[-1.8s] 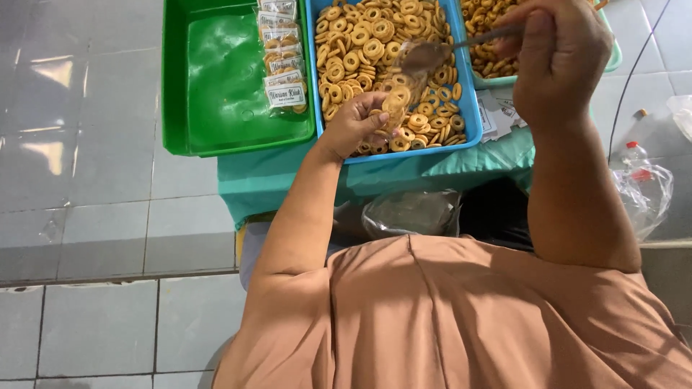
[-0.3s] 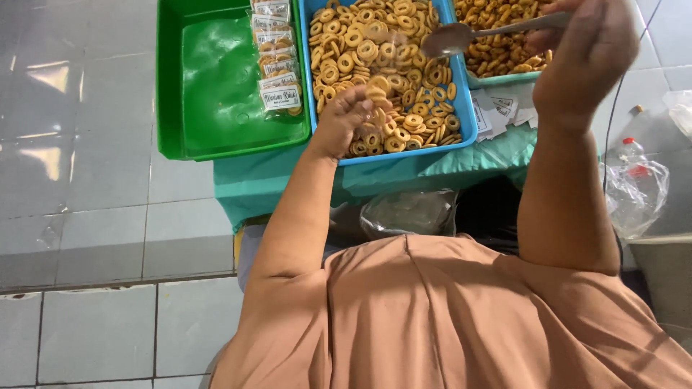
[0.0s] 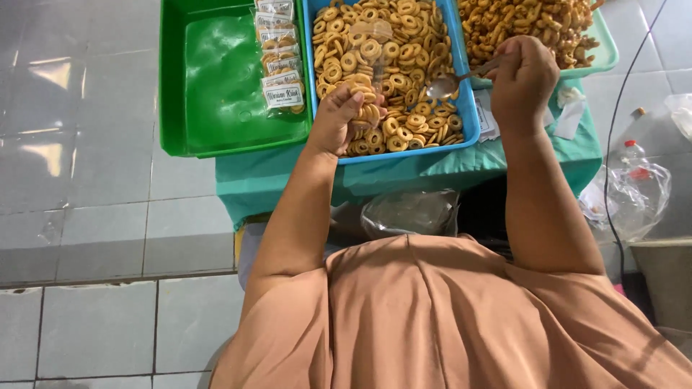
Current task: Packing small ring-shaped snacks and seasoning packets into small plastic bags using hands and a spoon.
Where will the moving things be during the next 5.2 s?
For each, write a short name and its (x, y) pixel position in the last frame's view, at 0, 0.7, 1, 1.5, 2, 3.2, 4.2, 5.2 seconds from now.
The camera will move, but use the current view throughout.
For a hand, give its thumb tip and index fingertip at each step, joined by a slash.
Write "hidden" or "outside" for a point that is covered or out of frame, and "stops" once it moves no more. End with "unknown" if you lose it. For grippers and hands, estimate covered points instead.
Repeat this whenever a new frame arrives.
metal spoon: (465, 77) (456, 84) (462, 78) (462, 89) (492, 60) (437, 62) (424, 72) (435, 95)
small clear plastic bag: (363, 91) (376, 92) (370, 93) (381, 93) (388, 104) (389, 102) (382, 104) (408, 97)
left hand: (360, 97)/(369, 92) (366, 98)/(377, 94) (362, 98)/(370, 94) (376, 111)/(379, 89) (379, 124)/(388, 107) (380, 127)/(387, 110) (380, 125)/(385, 113) (410, 112)/(414, 95)
right hand: (515, 42)/(504, 53) (513, 57)/(502, 60) (509, 51)/(499, 63) (506, 54)/(497, 71) (576, 33)/(555, 39) (492, 1)/(480, 23) (467, 27)/(458, 40) (418, 112)/(418, 102)

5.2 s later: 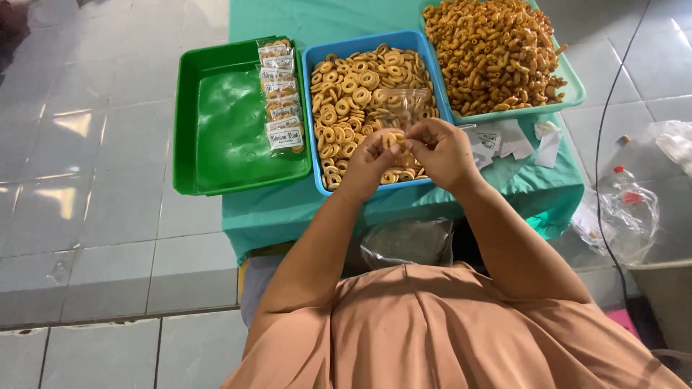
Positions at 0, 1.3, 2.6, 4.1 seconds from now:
small clear plastic bag: (398, 132) (366, 127) (369, 123) (363, 128)
left hand: (399, 145)/(404, 130) (374, 136)/(372, 134) (342, 127)/(344, 139) (353, 126)/(357, 117)
right hand: (408, 145)/(408, 136) (466, 152)/(475, 143) (466, 151)/(473, 143) (483, 134)/(481, 128)

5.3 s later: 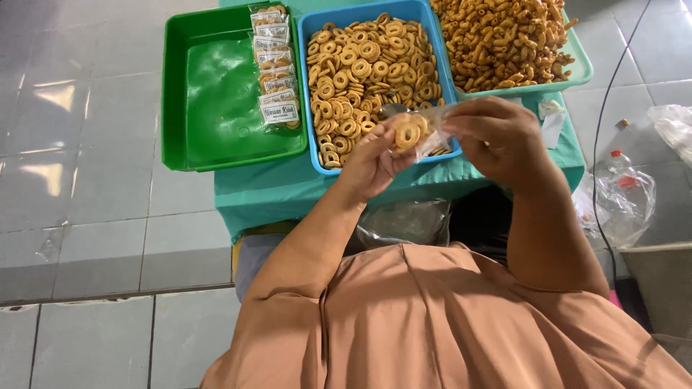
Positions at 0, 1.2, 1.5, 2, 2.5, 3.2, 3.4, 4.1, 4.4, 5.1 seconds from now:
white printed paper label: (435, 140) (466, 106) (449, 121) (443, 128) (429, 132) (425, 129) (423, 128) (421, 133) stops
left hand: (389, 130)/(403, 118) (383, 132)/(387, 114) (384, 129)/(391, 119) (387, 130)/(386, 120) (384, 129)/(389, 116) (381, 128)/(391, 118) (379, 127)/(382, 119) (384, 128)/(389, 114) (388, 132)/(388, 119) (396, 149)/(394, 113)
right hand: (459, 124)/(445, 127) (491, 106)/(494, 95) (480, 121)/(476, 106) (475, 124)/(478, 112) (478, 140)/(457, 127) (475, 154)/(448, 136) (470, 150)/(441, 123) (471, 152)/(444, 131) (472, 155)/(443, 139) (480, 159)/(449, 140)

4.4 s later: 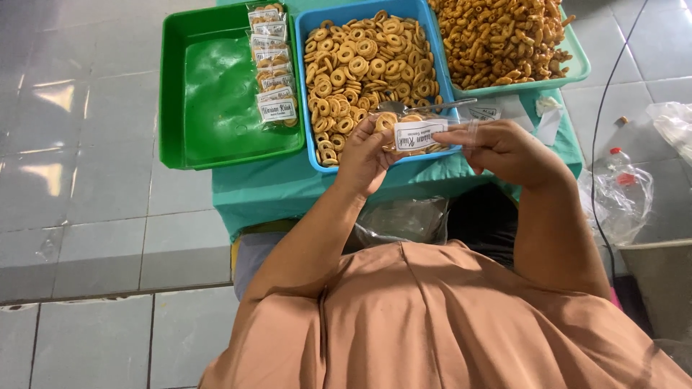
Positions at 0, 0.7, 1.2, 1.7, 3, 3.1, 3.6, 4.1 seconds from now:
small clear plastic bag: (415, 133) (416, 129) (416, 129) (414, 134) (432, 148) (425, 142) (415, 159) (420, 167)
left hand: (387, 130)/(388, 117) (396, 148)/(393, 111) (400, 144)/(396, 109) (400, 137)/(399, 112) (399, 138)/(417, 111) (413, 157)/(424, 112) (407, 136)/(425, 131) (415, 150)/(426, 137)
right hand: (472, 154)/(443, 137) (479, 158)/(449, 139) (475, 159)/(446, 131) (474, 163)/(444, 140) (441, 135)/(441, 130) (449, 132)/(447, 127) (440, 145)/(440, 133) (441, 142)/(438, 133)

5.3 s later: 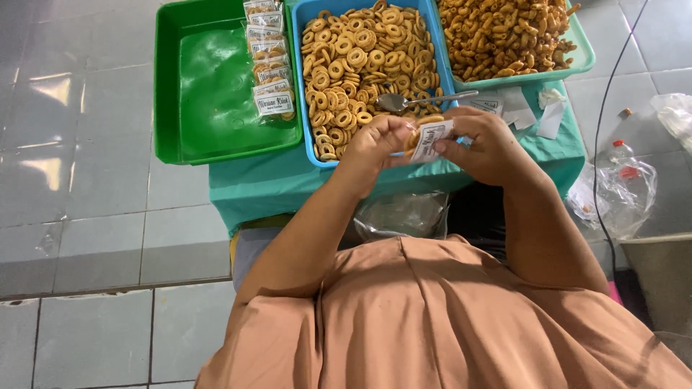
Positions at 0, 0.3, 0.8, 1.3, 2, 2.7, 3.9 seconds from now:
small clear plastic bag: (428, 138) (416, 150) (278, 95) (284, 108) (282, 113) hidden (277, 125)
white printed paper label: (432, 140) (417, 151) (283, 96) hidden hidden hidden (277, 125)
left hand: (407, 130)/(409, 125) (413, 144)/(408, 132) (265, 102)/(260, 83) (284, 117)/(285, 113) (281, 127)/(282, 99) (313, 108)/(305, 88) (425, 171)/(407, 174)
right hand: (436, 145)/(441, 146) (425, 155)/(421, 128) (440, 138)/(436, 109) (488, 113)/(488, 93) (515, 135)/(514, 132) (522, 134)/(519, 135) (426, 157)/(422, 149)

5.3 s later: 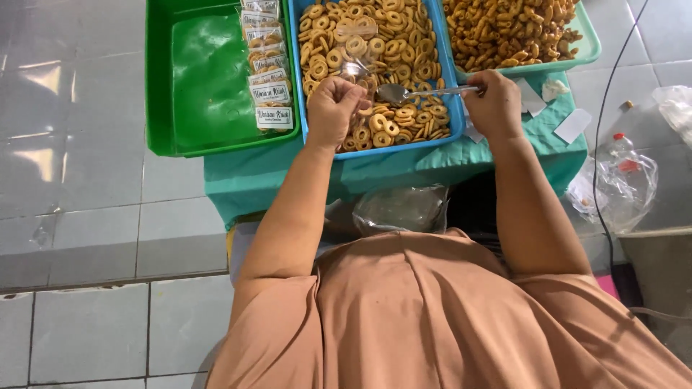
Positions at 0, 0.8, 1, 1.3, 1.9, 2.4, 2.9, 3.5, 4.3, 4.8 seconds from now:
metal spoon: (430, 92) (421, 82) (417, 85) (425, 81) (452, 60) (436, 54) (438, 47) (421, 22) (432, 87) (471, 60)
small clear plastic bag: (356, 67) (368, 67) (368, 66) (372, 70) (384, 89) (378, 86) (384, 86) (386, 81) (364, 76) (375, 83)
spoonful of ring-shaped snacks: hidden hidden (382, 82) (391, 76) (417, 57) (399, 63) (402, 62) (384, 94) (362, 89) (372, 98)
left hand: (360, 92)/(355, 94) (359, 93)/(357, 100) (356, 97)/(356, 99) (357, 93)/(354, 103) (365, 107)/(365, 111) (372, 98)/(371, 100) (373, 97)/(377, 98) (376, 91)/(383, 80) (361, 97)/(361, 75) (369, 104)/(371, 90)
right hand: (469, 93)/(471, 83) (448, 72)/(440, 75) (444, 72)/(436, 75) (463, 68)/(456, 68) (504, 43)/(492, 42) (482, 23)/(466, 32) (478, 4)/(465, 16) outside (462, 66)/(455, 69) (527, 39)/(518, 35)

